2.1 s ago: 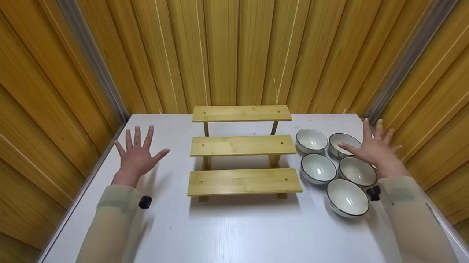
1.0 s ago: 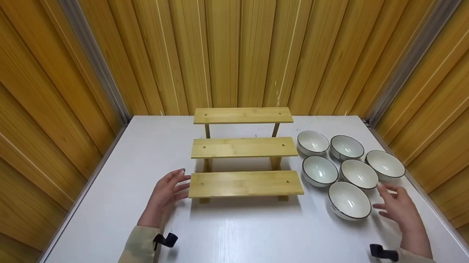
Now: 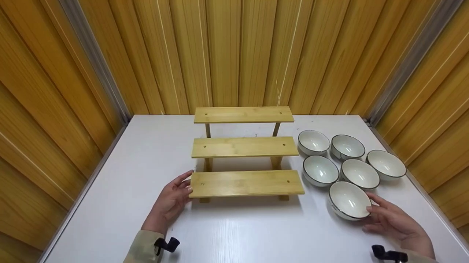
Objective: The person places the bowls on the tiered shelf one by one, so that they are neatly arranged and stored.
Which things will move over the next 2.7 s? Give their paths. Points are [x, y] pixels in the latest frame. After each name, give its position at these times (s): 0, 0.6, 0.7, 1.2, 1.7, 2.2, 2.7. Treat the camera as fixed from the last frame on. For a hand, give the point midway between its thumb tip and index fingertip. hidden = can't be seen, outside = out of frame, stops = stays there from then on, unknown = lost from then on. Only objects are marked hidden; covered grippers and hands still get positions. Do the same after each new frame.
white ceramic bowl with dark rim: [350, 201] [349, 202] [349, 202] [349, 194] [342, 175] [332, 145] [308, 124]
right hand: [371, 205] [369, 204] [369, 205] [368, 197] [361, 178] [348, 151] [324, 129]

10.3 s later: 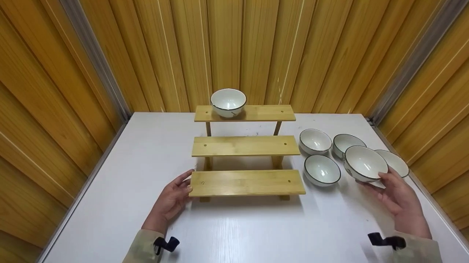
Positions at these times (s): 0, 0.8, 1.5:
white ceramic bowl with dark rim: [365, 164] [340, 131] [302, 105]
right hand: [383, 169] [358, 134] [318, 107]

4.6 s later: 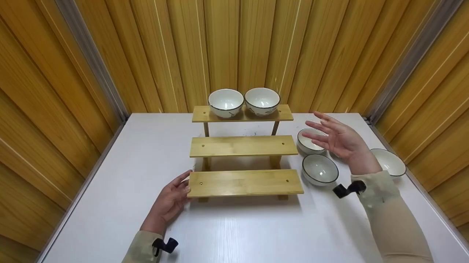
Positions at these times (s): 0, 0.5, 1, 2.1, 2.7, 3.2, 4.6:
pale greenish-white bowl with dark rim: [320, 169] [320, 169] [320, 169] [319, 170] [320, 169] [327, 162] [276, 138]
right hand: [322, 119] [345, 142] [358, 167] [336, 172] [337, 172] [344, 164] [294, 136]

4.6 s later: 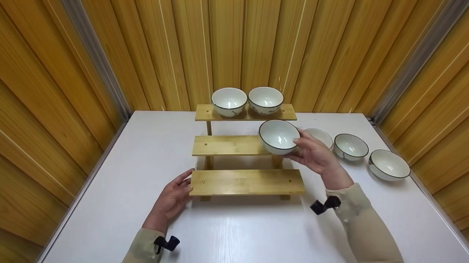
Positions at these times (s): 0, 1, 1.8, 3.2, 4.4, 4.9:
pale greenish-white bowl with dark rim: [279, 137] [232, 135] stops
right hand: [297, 136] [248, 132] [248, 133] [332, 155] [401, 174] [404, 172]

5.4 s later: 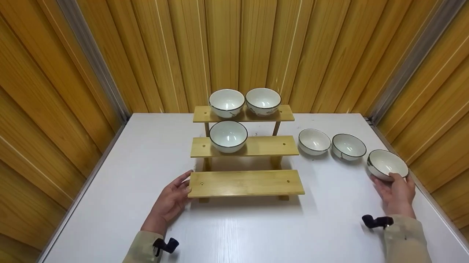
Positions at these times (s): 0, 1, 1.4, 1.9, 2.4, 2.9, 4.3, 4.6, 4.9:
white bowl with dark painted pattern: [387, 165] [360, 146] [330, 139] [292, 137] [272, 135] [267, 135] stops
right hand: [403, 173] [376, 150] [346, 141] [307, 135] [287, 132] [283, 132] [320, 145] [333, 149] [344, 154]

